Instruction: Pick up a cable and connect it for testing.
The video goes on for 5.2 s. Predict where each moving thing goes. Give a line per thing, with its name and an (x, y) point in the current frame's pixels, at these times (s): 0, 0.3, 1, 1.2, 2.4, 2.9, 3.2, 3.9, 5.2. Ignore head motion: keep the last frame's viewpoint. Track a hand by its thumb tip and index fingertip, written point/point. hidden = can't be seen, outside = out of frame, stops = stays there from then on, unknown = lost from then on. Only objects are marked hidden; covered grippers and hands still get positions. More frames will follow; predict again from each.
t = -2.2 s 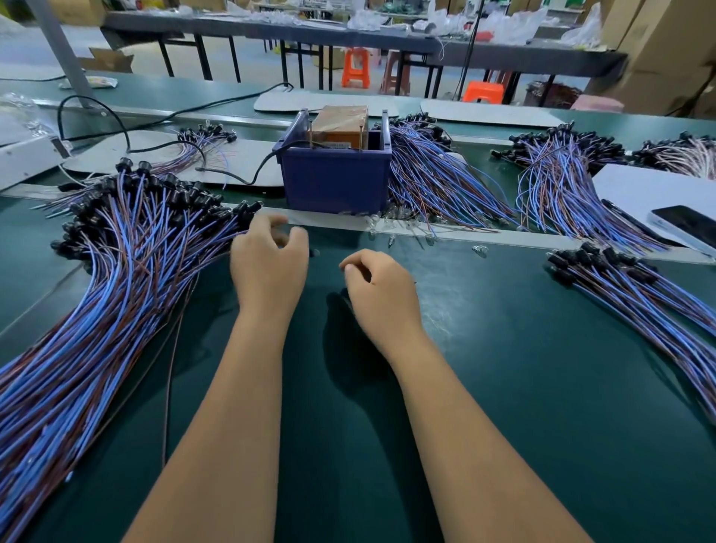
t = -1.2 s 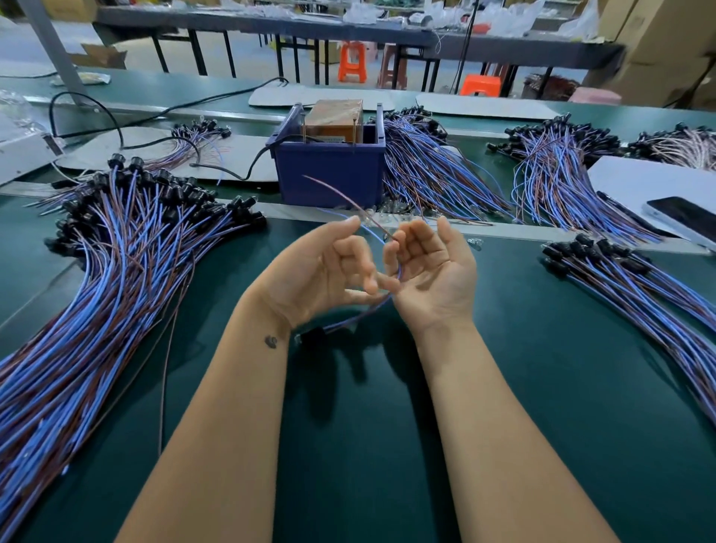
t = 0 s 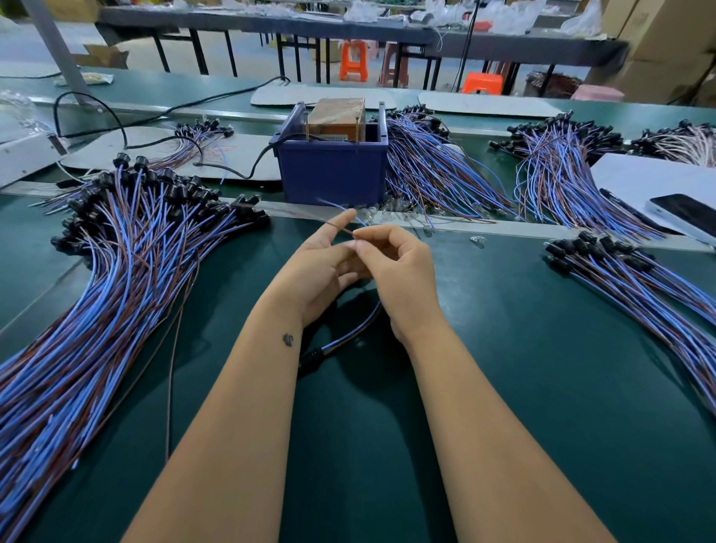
blue and brown cable with bulb socket: (376, 309) (379, 298) (318, 294) (313, 295) (310, 299) (309, 297) (307, 295) (297, 286) (297, 287)
left hand: (357, 245)/(358, 212) (351, 241)/(345, 221) (315, 219)/(336, 220) (300, 234)/(320, 229) (285, 230)/(308, 217) (287, 231)/(306, 213) (284, 225)/(302, 209) (279, 218)/(296, 206) (274, 215)/(293, 204)
right hand: (357, 245)/(354, 237) (393, 233)/(388, 226) (423, 236)/(415, 232) (421, 237)/(412, 232) (419, 238)/(410, 234) (417, 237)/(409, 234) (416, 238)/(409, 234) (413, 237)/(406, 231) (409, 237)/(399, 231)

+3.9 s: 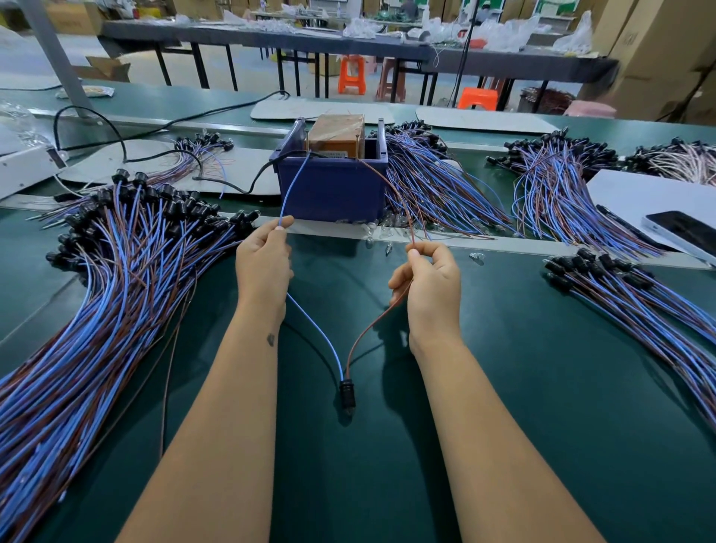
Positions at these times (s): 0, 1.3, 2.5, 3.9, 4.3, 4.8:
blue and brown cable with bulb socket: (295, 303) (296, 304) (292, 320) (308, 303) (301, 291) (301, 284)
left hand: (278, 234)/(295, 222) (274, 232)/(293, 220) (293, 253)/(316, 239) (314, 192)/(323, 188) (307, 193)/(310, 191) (298, 188)/(302, 183)
right hand: (413, 254)/(406, 248) (409, 255)/(399, 249) (411, 268)/(405, 245) (405, 230)/(399, 216) (385, 207)/(382, 200) (399, 201)/(394, 195)

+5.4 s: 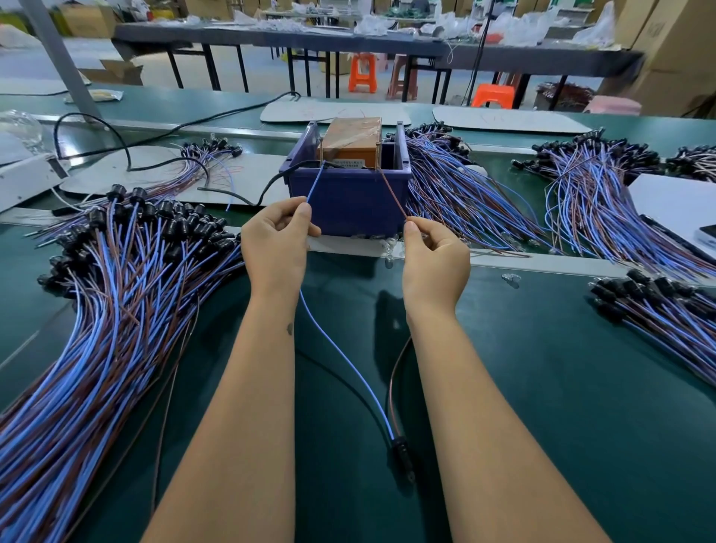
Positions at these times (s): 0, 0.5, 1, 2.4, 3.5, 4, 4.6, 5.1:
blue and brown cable with bulb socket: (310, 313) (309, 311) (306, 313) (301, 310) (302, 337) stops
left hand: (303, 205)/(309, 201) (294, 203)/(302, 198) (288, 207)/(299, 206) (282, 202)/(292, 203) (276, 195)/(297, 211) (299, 192)/(315, 205) (310, 191)/(324, 200) (315, 191)/(326, 192)
right hand: (413, 222)/(404, 218) (405, 224)/(397, 219) (406, 224)/(399, 219) (401, 225)/(394, 220) (398, 224)/(392, 220) (396, 224)/(388, 222) (396, 224)/(388, 221) (385, 223)/(377, 219)

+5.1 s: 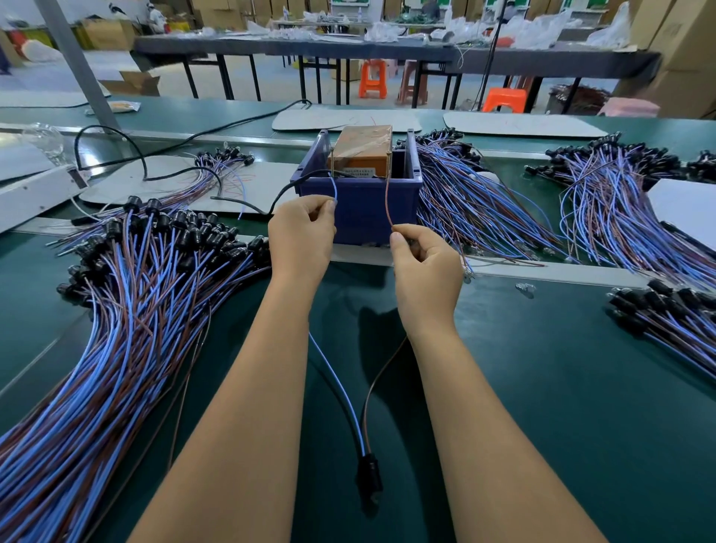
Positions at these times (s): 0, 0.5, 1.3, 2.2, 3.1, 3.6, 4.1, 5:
blue and brown cable with bulb socket: (314, 341) (314, 340) (314, 346) (307, 339) (312, 344) (311, 345) (318, 334) (331, 376)
left hand: (326, 200)/(337, 201) (326, 196)/(332, 184) (320, 199)/(325, 203) (312, 190)/(318, 200) (317, 191)/(323, 201) (317, 190)/(323, 202) (326, 212)/(343, 212) (302, 252)/(298, 236)
right hand: (397, 232)/(389, 229) (403, 232)/(394, 228) (404, 232)/(395, 230) (405, 233)/(396, 229) (400, 237)/(392, 233) (400, 240)/(391, 238) (427, 239)/(411, 222) (318, 376)/(302, 312)

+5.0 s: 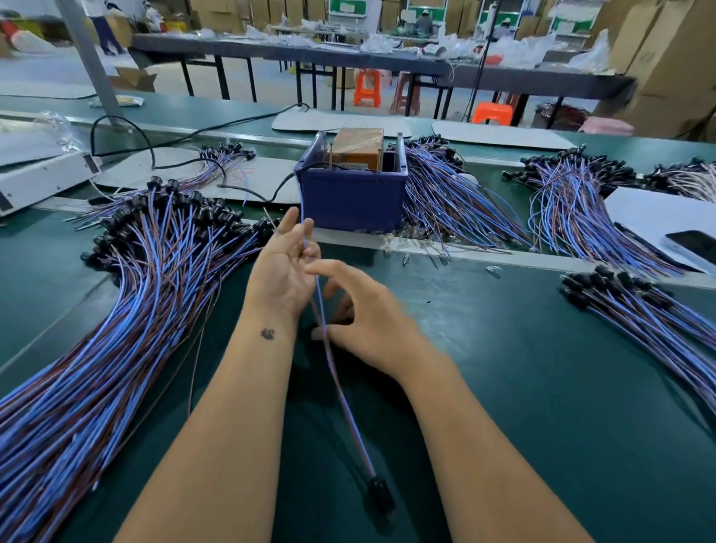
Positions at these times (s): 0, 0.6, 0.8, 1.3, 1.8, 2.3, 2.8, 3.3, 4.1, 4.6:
blue and brown cable with bulb socket: (326, 336) (386, 283) (388, 247) (420, 265) (488, 317) outside hidden hidden hidden hidden
left hand: (304, 230)/(301, 215) (279, 231)/(295, 233) (278, 233)/(294, 234) (308, 229)/(250, 218) (481, 283)/(478, 256) (662, 391)/(695, 406) (480, 312)/(507, 321) (274, 271)/(258, 259) (234, 273)/(239, 258) (251, 239)/(257, 235)
right hand: (315, 331)/(304, 274) (367, 267)/(333, 273) (388, 285)/(377, 229) (467, 238)/(447, 239) (482, 234)/(464, 240) (697, 296)/(673, 302) (514, 281)/(515, 260) (383, 293)/(372, 285) (341, 294)/(336, 296) (358, 289)/(346, 291)

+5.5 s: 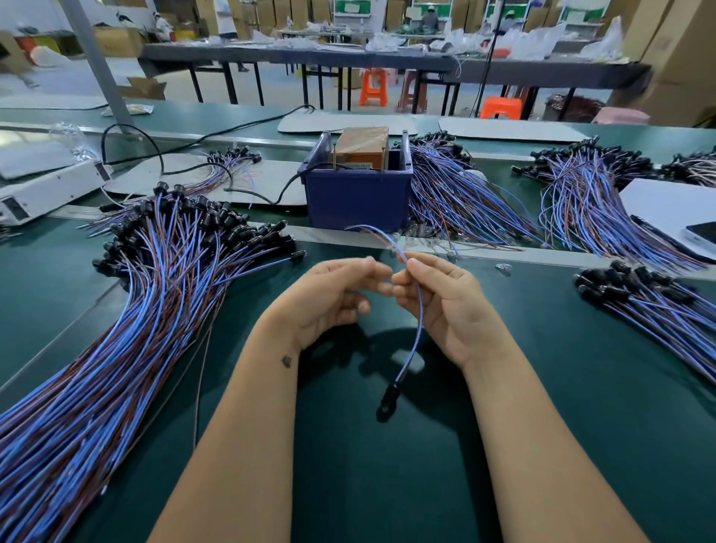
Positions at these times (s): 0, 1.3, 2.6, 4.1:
blue and brown cable with bulb socket: (418, 291) (405, 306) (402, 305) (391, 308)
left hand: (378, 263)/(393, 273) (345, 260)/(358, 256) (311, 257)/(326, 263) (361, 249)/(380, 243)
right hand: (406, 264)/(399, 259) (411, 267)/(401, 270) (404, 271)/(393, 275) (388, 265)/(380, 252)

